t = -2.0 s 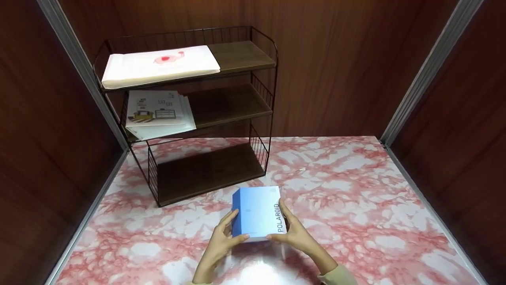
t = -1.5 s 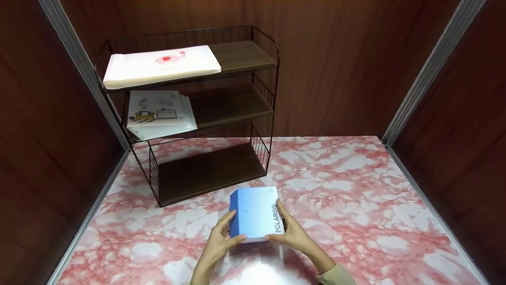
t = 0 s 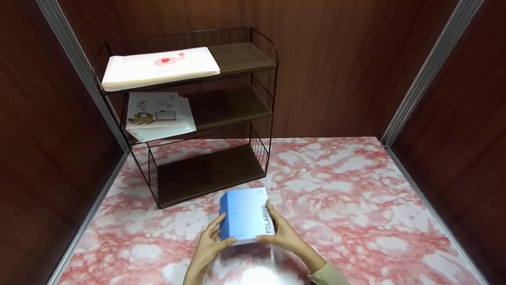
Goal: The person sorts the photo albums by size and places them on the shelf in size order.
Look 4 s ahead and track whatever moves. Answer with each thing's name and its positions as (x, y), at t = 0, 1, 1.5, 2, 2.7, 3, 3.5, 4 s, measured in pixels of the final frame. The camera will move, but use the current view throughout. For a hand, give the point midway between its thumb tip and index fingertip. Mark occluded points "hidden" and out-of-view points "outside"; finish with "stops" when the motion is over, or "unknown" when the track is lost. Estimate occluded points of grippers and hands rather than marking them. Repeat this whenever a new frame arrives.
small blue Polaroid photo album: (246, 215) (239, 217) (235, 216) (231, 215) (227, 214) (225, 214) (222, 215) (219, 215)
left hand: (234, 223) (227, 224) (224, 223) (220, 223) (215, 223) (213, 222) (210, 222) (208, 223)
right hand: (266, 216) (260, 217) (256, 217) (252, 216) (249, 216) (247, 216) (243, 216) (240, 216)

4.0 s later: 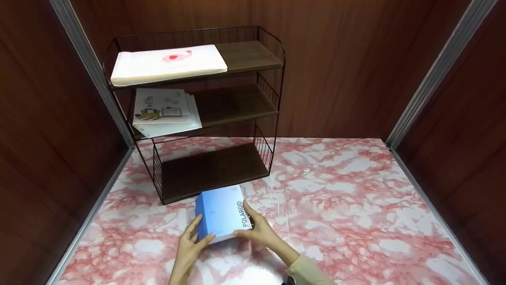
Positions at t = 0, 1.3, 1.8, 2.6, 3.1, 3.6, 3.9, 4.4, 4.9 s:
small blue Polaroid photo album: (222, 212) (215, 211) (213, 210) (212, 210) (211, 209) (210, 209) (208, 207) (206, 206) (204, 205)
left hand: (211, 220) (204, 218) (203, 217) (201, 217) (201, 216) (200, 215) (199, 214) stops
right hand: (243, 214) (236, 210) (234, 210) (232, 210) (231, 208) (229, 208) (229, 206) (227, 205) (224, 203)

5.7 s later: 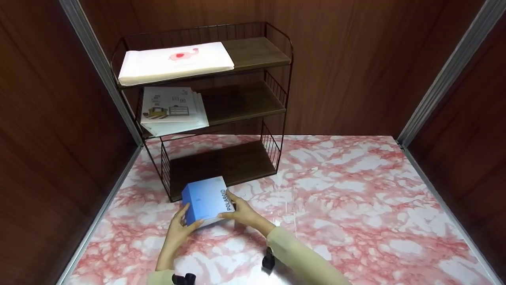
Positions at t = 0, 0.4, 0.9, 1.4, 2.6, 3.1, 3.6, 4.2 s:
small blue Polaroid photo album: (207, 202) (206, 201) (205, 200) (204, 198) (202, 194) (201, 192) stops
left hand: (200, 209) (198, 208) (198, 208) (198, 206) (195, 202) (195, 199) stops
right hand: (227, 200) (226, 199) (226, 199) (226, 198) (223, 196) (223, 193) stops

